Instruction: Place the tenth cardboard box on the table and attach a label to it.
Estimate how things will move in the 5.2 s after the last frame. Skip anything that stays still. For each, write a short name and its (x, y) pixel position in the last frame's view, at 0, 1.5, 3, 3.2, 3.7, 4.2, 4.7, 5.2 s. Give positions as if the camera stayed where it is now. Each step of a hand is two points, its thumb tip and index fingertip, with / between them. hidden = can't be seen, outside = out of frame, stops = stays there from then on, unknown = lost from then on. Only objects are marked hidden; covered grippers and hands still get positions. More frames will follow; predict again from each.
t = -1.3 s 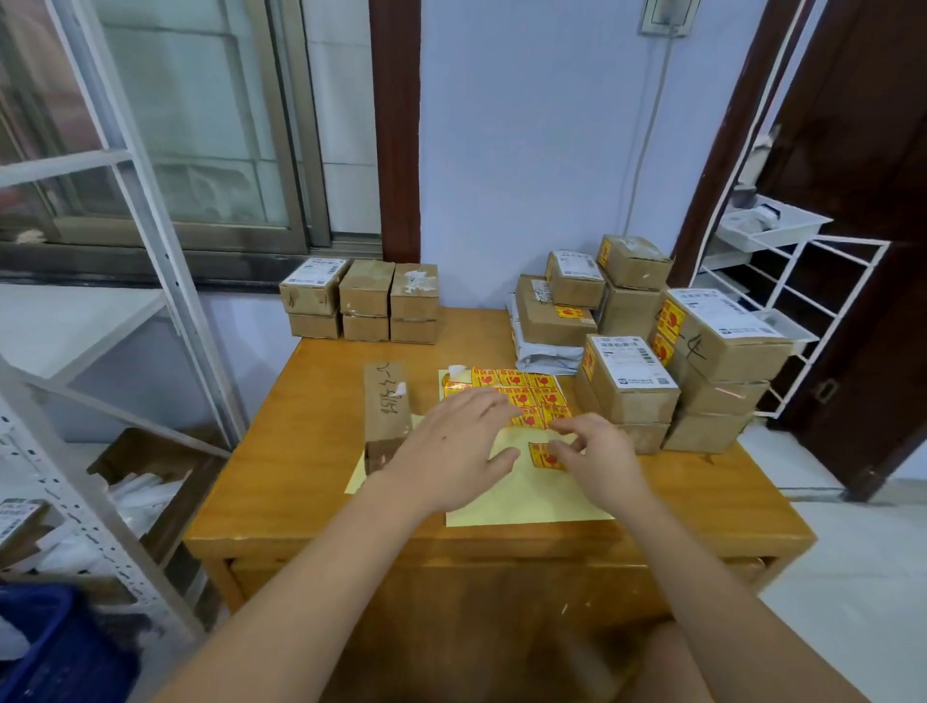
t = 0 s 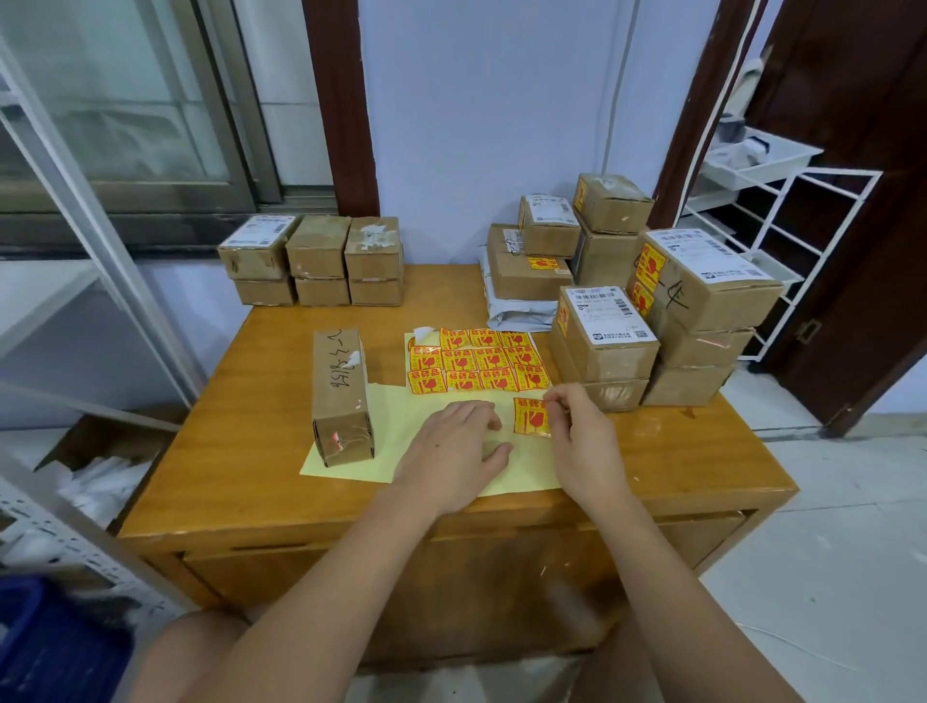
cardboard box with handwriting: (342, 396) (345, 406) (344, 408) (343, 408) (345, 407) (350, 406) (348, 408) (348, 416)
yellow and red fragile sticker: (532, 416) (335, 339) (332, 346) (332, 346) (337, 348) (341, 348) (335, 349) (337, 356)
left hand: (510, 436)/(501, 415) (362, 354)/(324, 336) (357, 359)/(324, 337) (358, 358)/(324, 336) (360, 356)/(319, 320) (362, 359)/(320, 321) (365, 359)/(321, 322) (341, 357)/(321, 332)
right hand: (551, 404)/(544, 401) (334, 317)/(345, 312) (325, 334)/(336, 322) (324, 334)/(335, 321) (323, 336)/(343, 316) (339, 323)/(350, 328) (338, 335)/(355, 325) (336, 355)/(352, 333)

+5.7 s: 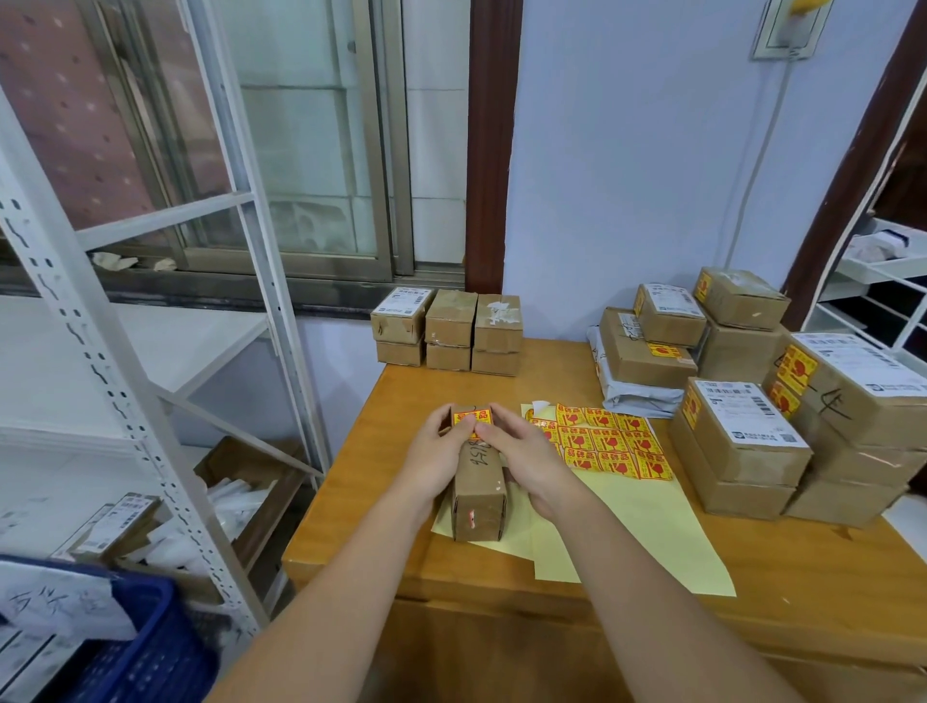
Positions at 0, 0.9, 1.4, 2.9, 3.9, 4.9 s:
right hand: (479, 422)/(489, 401) (484, 417)/(492, 399) (493, 402)/(487, 401) (479, 422)/(484, 409) (472, 435)/(485, 406) (487, 437)/(488, 406)

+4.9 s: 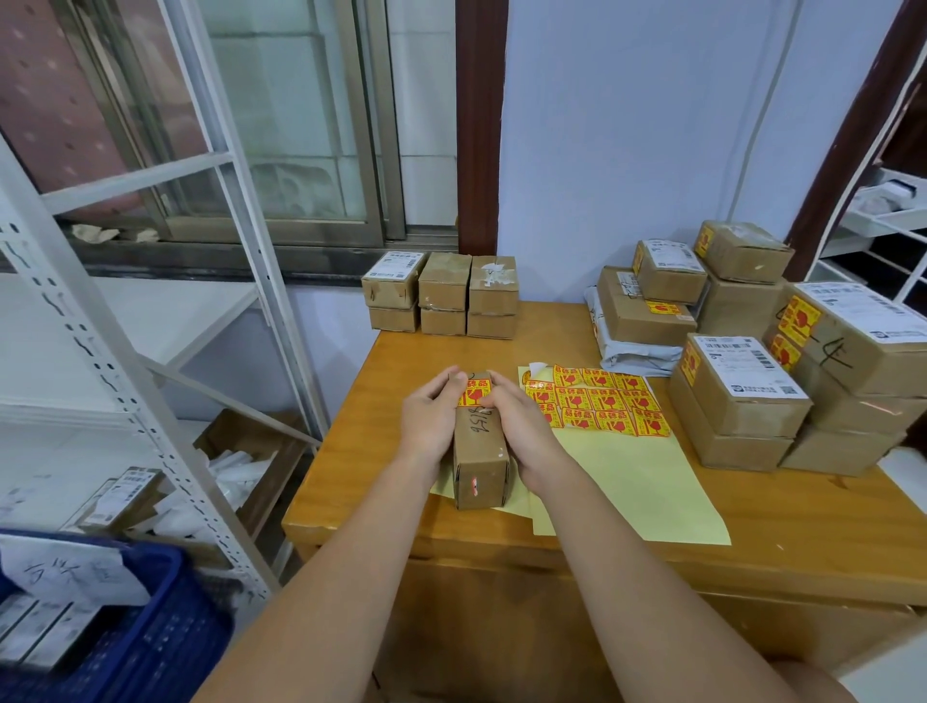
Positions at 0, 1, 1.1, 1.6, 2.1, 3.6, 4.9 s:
left hand: (464, 372)/(462, 363) (462, 374)/(462, 369) (463, 375)/(466, 370) (472, 367)/(474, 376) (452, 367)/(460, 367) (460, 394)/(442, 367) (469, 380)/(440, 361)
right hand: (483, 398)/(484, 368) (489, 368)/(480, 377) (489, 368)/(481, 377) (487, 368)/(483, 376) (488, 367)/(482, 373) (485, 368)/(480, 377) (481, 370)/(479, 377)

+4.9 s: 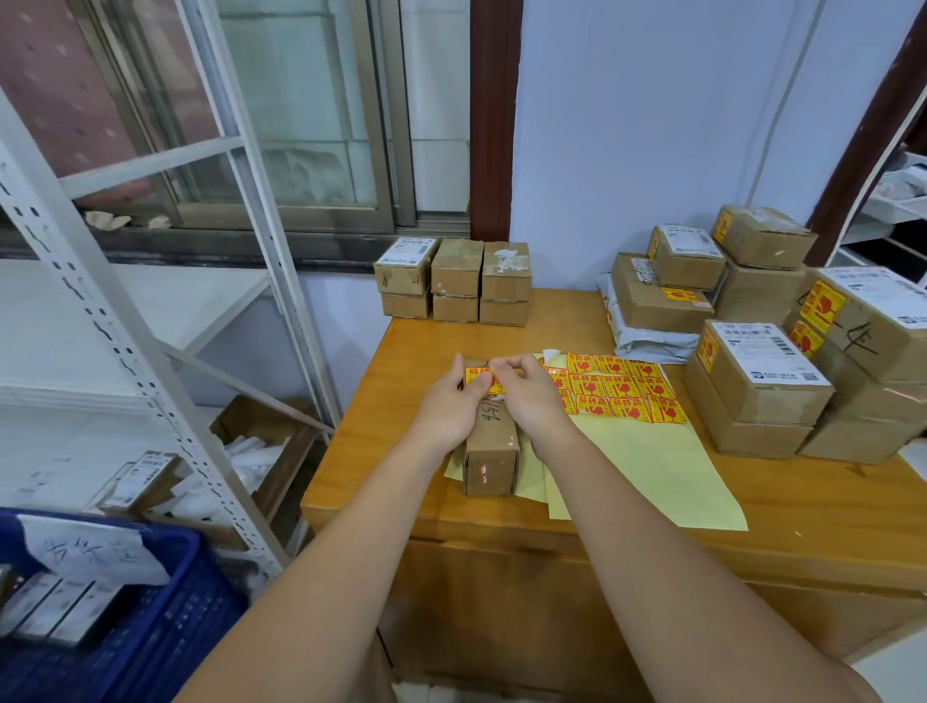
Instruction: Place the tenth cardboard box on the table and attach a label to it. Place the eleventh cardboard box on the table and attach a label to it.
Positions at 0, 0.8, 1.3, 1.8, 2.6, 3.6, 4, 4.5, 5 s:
cardboard box with handwriting: (491, 435) (487, 431) (482, 426) (480, 407) (747, 311) (785, 331) (770, 339) stops
yellow and red fragile sticker: (482, 380) (483, 377) (484, 377) (463, 362) (719, 296) (718, 309) stops
left hand: (484, 365)/(454, 347) (474, 363)/(454, 348) (477, 358)/(454, 346) (450, 357)/(438, 337) (619, 461)/(599, 420) (589, 438)/(582, 410) (477, 332)/(468, 311) (410, 247)/(394, 238) (428, 249)/(410, 234)
right hand: (496, 356)/(494, 363) (488, 404)/(496, 381) (496, 411)/(502, 392) (478, 404)/(491, 350) (741, 319)/(762, 271) (696, 317)/(694, 279) (566, 307)/(567, 278) (439, 258)/(457, 235) (426, 269)/(450, 241)

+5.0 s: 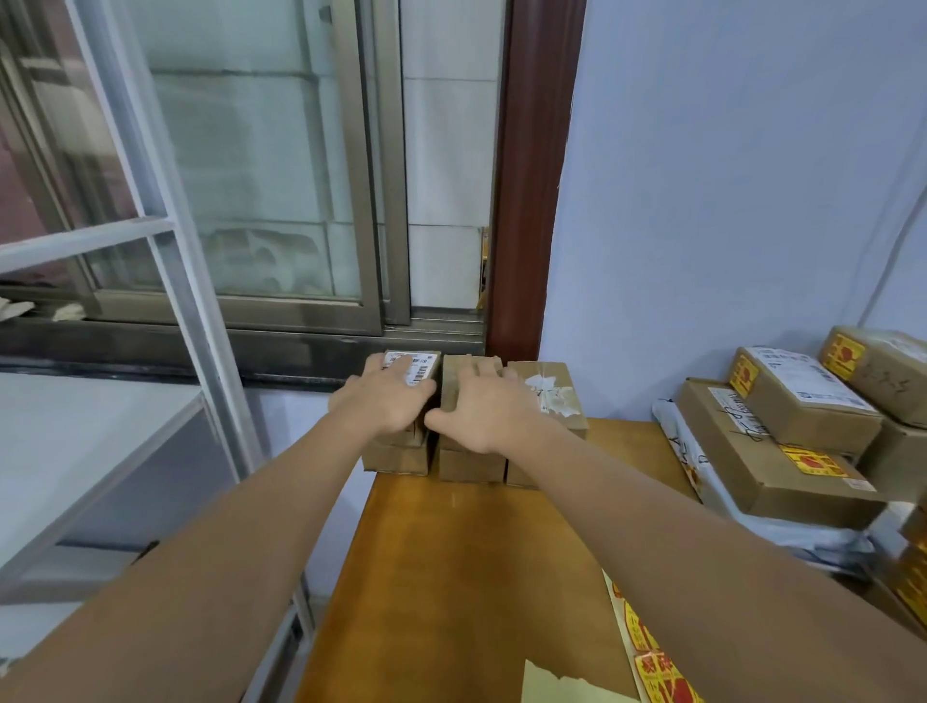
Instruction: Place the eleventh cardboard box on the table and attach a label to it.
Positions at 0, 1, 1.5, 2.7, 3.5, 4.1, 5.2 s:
cardboard box with white shipping label: (403, 391) (374, 377) (365, 470) outside outside outside outside
plain taped cardboard box: (471, 394) (456, 374) (533, 463) (530, 627) (569, 627) stops
left hand: (433, 377)/(406, 350) (402, 371)/(367, 333) (404, 476)/(357, 390) outside/(386, 647) outside outside outside
right hand: (431, 412)/(464, 364) (411, 402)/(440, 336) (487, 536)/(507, 418) (495, 661)/(515, 544) outside outside outside/(554, 693)

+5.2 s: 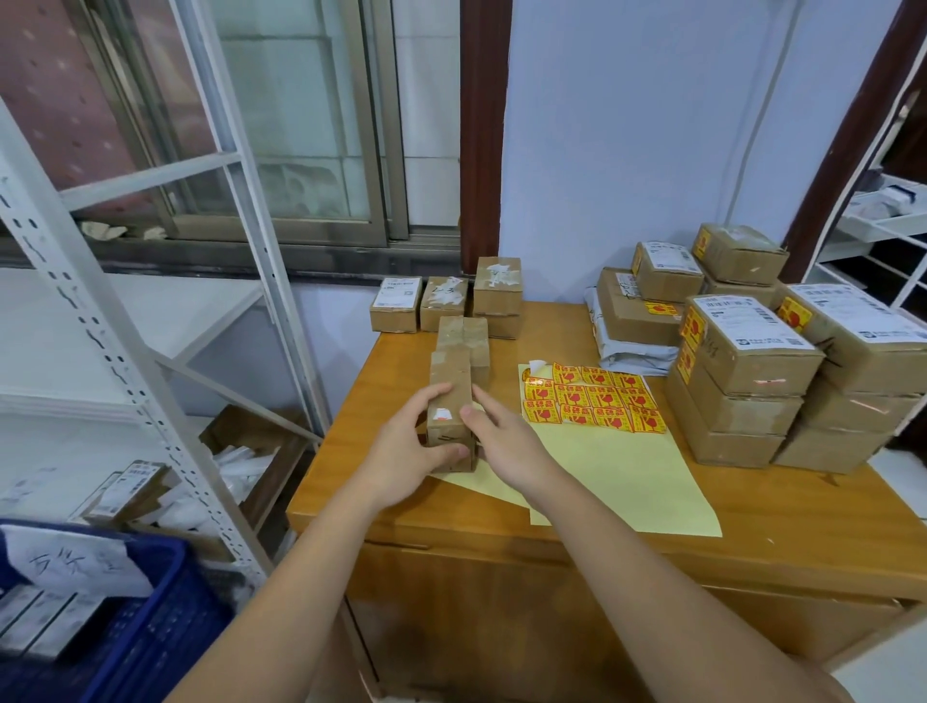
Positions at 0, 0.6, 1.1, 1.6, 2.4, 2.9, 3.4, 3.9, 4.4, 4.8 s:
yellow and red fragile sticker: (542, 413) (542, 413) (542, 413) (542, 413) (550, 416) (550, 415) (552, 416) (575, 403) (558, 394) (545, 380)
left hand: (468, 450)/(453, 382) (491, 402)/(487, 346) (579, 447)/(560, 394) (573, 450)/(545, 412) (573, 453)/(533, 395) (573, 452)/(545, 426) (572, 451)/(546, 424) (572, 447)/(547, 422) (546, 391)/(551, 375) (539, 386)/(537, 372)
right hand: (463, 399)/(461, 375) (545, 423)/(548, 399) (592, 459)/(587, 441) (557, 432)/(556, 426) (559, 419)/(558, 427) (564, 416)/(565, 427) (567, 415)/(567, 419) (587, 405)/(584, 402) (571, 407)/(568, 402) (551, 404)/(552, 398)

